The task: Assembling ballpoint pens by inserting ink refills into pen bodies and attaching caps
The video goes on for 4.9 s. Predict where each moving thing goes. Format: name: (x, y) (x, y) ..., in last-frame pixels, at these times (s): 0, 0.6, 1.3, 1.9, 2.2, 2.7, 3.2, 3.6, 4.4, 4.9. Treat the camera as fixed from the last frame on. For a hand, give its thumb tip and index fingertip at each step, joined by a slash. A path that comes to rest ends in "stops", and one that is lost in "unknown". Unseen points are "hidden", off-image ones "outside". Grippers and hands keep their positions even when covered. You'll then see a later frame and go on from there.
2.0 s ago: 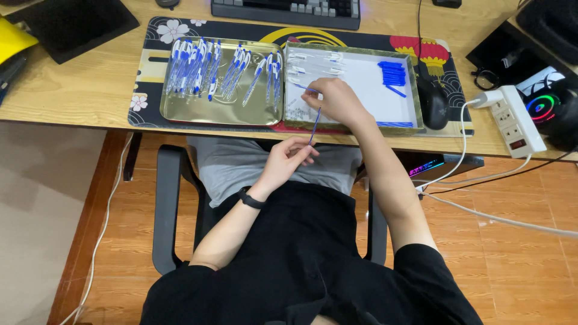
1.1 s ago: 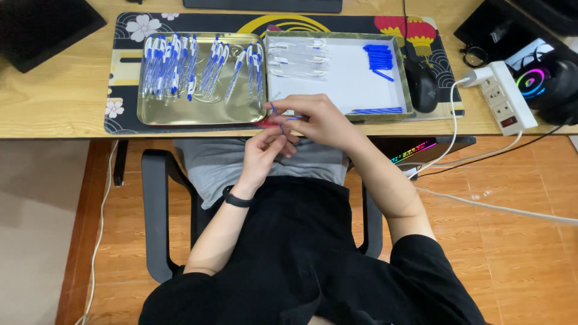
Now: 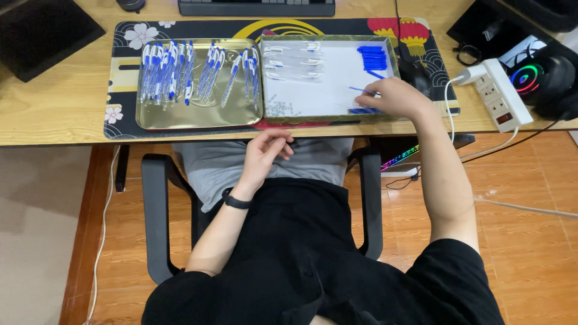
blue ink refill: (367, 91) (404, 78) (376, 112) (369, 116) (362, 128) (316, 131) (327, 124) (306, 140) (297, 150) (314, 132)
clear pen with white clip: (231, 79) (231, 79) (228, 76) (251, 54) (322, 134) (299, 149) (289, 133) (277, 136) (270, 133) (282, 142)
left hand: (283, 139)/(289, 134) (238, 94)/(238, 91) (243, 96)/(237, 94) (241, 89)/(237, 74) (297, 152)/(301, 137) (297, 149)/(303, 144) (286, 139)/(288, 129) (275, 134)/(275, 122) (270, 132)/(267, 122) (290, 148)/(284, 138)
right hand: (357, 100)/(363, 104) (401, 67)/(377, 78) (373, 106)/(352, 116) (361, 110)/(341, 121) (356, 121)/(341, 107) (305, 134)/(295, 125) (324, 119)/(314, 120) (291, 140)/(287, 134) (284, 147)/(279, 141) (295, 137)/(288, 138)

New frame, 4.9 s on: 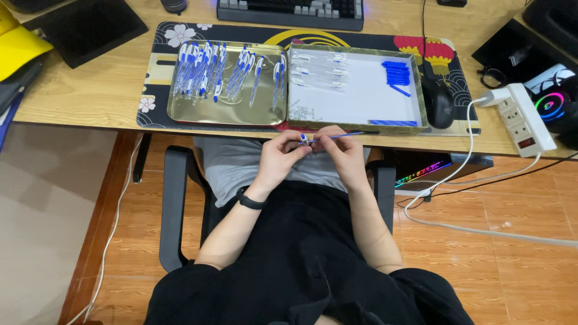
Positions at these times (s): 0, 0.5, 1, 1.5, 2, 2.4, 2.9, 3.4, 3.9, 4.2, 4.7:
blue ink refill: (339, 135) (345, 131) (361, 141) (350, 141) (351, 144) (353, 146) (421, 73) (400, 60) (403, 66) (357, 117) (318, 163)
clear pen with white clip: (305, 143) (314, 147) (321, 148) (310, 151) (302, 160) (282, 146) (287, 149) (293, 147) (313, 153) (305, 152) (291, 151)
blue pen plunger: hidden hidden (332, 141) (321, 148) (324, 160) (317, 143) (402, 72) (395, 64) hidden hidden hidden
left hand: (312, 150)/(307, 140) (317, 154)/(314, 142) (319, 153)/(323, 144) (322, 155)/(322, 149) (320, 165)/(322, 161) (312, 145)/(312, 138) (305, 143)/(305, 132) (312, 146)/(311, 134) (316, 151)/(324, 164) (319, 155)/(325, 166) (284, 137)/(288, 151)
right hand: (319, 138)/(313, 139) (332, 131)/(323, 128) (339, 134)/(337, 131) (325, 141)/(325, 138) (324, 145)/(324, 141) (325, 144)/(328, 137) (398, 74)/(401, 70) (404, 61)/(406, 58) (391, 66)/(388, 65) (337, 116)/(331, 111) (303, 167)/(307, 157)

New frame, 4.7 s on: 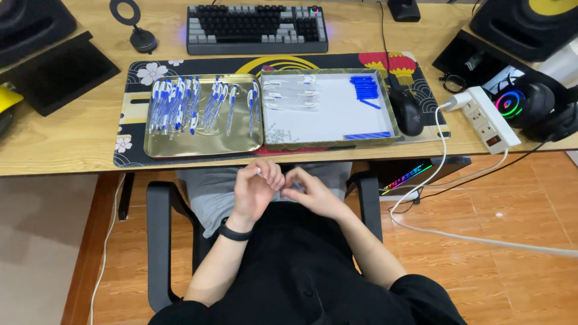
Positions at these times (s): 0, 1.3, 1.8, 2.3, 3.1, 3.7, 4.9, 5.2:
blue ink refill: (297, 187) (362, 107) (309, 80) (294, 111) (295, 119) (287, 138) (371, 116) (346, 138)
clear pen with white clip: (268, 179) (339, 68) (285, 84) hidden hidden hidden hidden hidden
blue ink refill: hidden (304, 159) (278, 143) (278, 144) (265, 136) (267, 139) (361, 138) hidden
left hand: (259, 167)/(264, 180) (299, 176)/(300, 175) (281, 166)/(284, 163) (278, 163)/(280, 159) (269, 158)/(272, 154) (273, 159)/(275, 157) (238, 139)/(242, 132) (232, 132)/(227, 125)
right hand: (283, 192)/(285, 182) (326, 96)/(316, 86) (304, 86)/(302, 84) (274, 117)/(266, 120) (297, 131)/(299, 130) (267, 146)/(257, 140) (363, 125)/(362, 122) (333, 137)/(328, 140)

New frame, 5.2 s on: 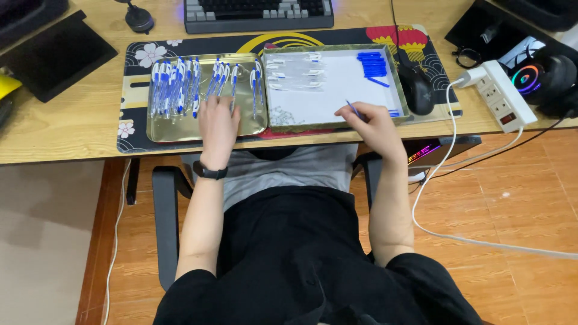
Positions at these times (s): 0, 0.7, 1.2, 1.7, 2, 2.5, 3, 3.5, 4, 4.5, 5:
blue ink refill: (355, 111) (341, 131) (323, 137) (331, 137) (310, 149) (322, 142) (317, 144) (302, 157) (316, 141) (315, 138) (329, 140)
clear pen with white clip: (234, 90) (319, 142) (299, 144) (293, 139) (282, 137) (286, 138) (288, 136) (274, 136) (283, 145) (292, 147) (299, 152)
left hand: (236, 109)/(231, 101) (302, 158)/(302, 152) (303, 154)/(304, 150) (291, 145)/(293, 139) (283, 142)/(285, 133) (283, 141)/(284, 134) (287, 142)/(287, 132) (277, 138)/(275, 129) (290, 149)/(286, 141) (299, 152)/(292, 141) (301, 157)/(303, 149)
right hand: (341, 111)/(336, 114) (330, 130)/(324, 116) (313, 134)/(305, 129) (315, 133)/(310, 128) (294, 146)/(286, 143) (306, 142)/(299, 139) (301, 142)/(295, 139) (289, 150)/(283, 146) (298, 142)/(290, 143) (303, 140)/(294, 133) (302, 145)/(302, 140)

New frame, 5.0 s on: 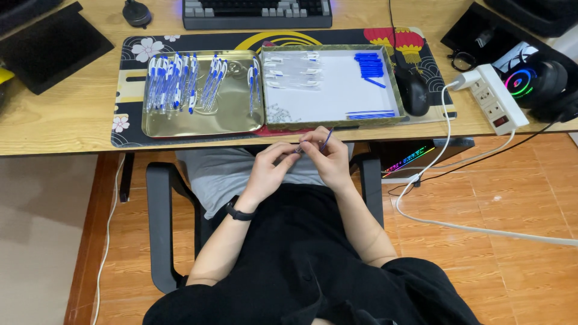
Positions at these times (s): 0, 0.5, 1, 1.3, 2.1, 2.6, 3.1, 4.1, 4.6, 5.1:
blue ink refill: (326, 138) (315, 150) (308, 148) (305, 153) (312, 137) (312, 138) (353, 142) (313, 146) (325, 139) (337, 131)
clear pen with white clip: (296, 150) (284, 142) (280, 141) (281, 143) (281, 143) (290, 150) (294, 159) (288, 155) (287, 157) (259, 143)
blue pen plunger: hidden hidden hidden hidden hidden (294, 141) (319, 147) (302, 156) (304, 157) (317, 134)
left hand: (298, 154)/(301, 147) (281, 141)/(279, 130) (279, 140)/(275, 131) (280, 139)/(277, 131) (288, 147)/(283, 138) (300, 154)/(289, 148) (293, 156)/(306, 158) (299, 160)/(299, 162) (300, 164)/(301, 163) (284, 145)/(285, 135)
right hand: (300, 142)/(299, 137) (298, 144)/(287, 141) (290, 142)/(284, 138) (287, 146)/(283, 142) (292, 140)/(289, 138) (299, 145)/(292, 135) (329, 138)/(323, 141) (301, 145)/(298, 142) (297, 150)/(296, 145) (324, 128)/(327, 127)

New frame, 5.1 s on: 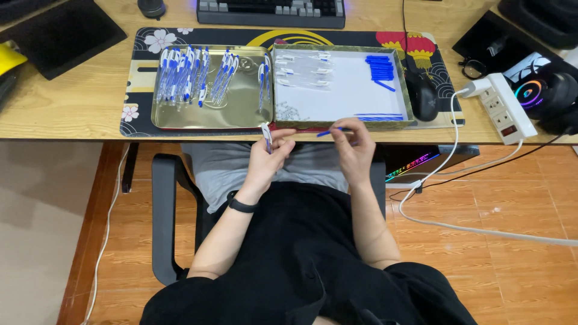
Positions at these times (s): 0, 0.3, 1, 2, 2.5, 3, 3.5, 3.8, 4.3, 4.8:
blue ink refill: (347, 131) (425, 76) (368, 58) (293, 173) (316, 168) (367, 142) (315, 152) (334, 137) (338, 64) (304, 49)
clear pen with white clip: (267, 139) (276, 140) (287, 150) (273, 152) (284, 150) (322, 146) (306, 141) (324, 120) (317, 49) (299, 56)
blue pen plunger: (326, 133) (405, 60) (372, 59) hidden hidden hidden hidden hidden hidden hidden
blue ink refill: hidden hidden hidden hidden hidden (306, 154) (296, 158) (300, 155) (281, 141) (280, 139)
left hand: (292, 142)/(293, 132) (297, 143)/(298, 134) (307, 158)/(310, 147) (266, 133)/(295, 149) (267, 129)/(278, 122) (311, 157)/(313, 157) (309, 157)/(302, 171) (313, 162)/(308, 175) (291, 145)/(283, 163) (291, 143)/(285, 161)
right hand: (334, 127)/(337, 126) (408, 65)/(404, 64) (377, 57)/(376, 52) (279, 178)/(273, 168) (303, 167)/(298, 166) (336, 138)/(334, 132) (299, 148)/(298, 146) (317, 129)/(310, 104) (325, 63)/(327, 57) (307, 63)/(307, 55)

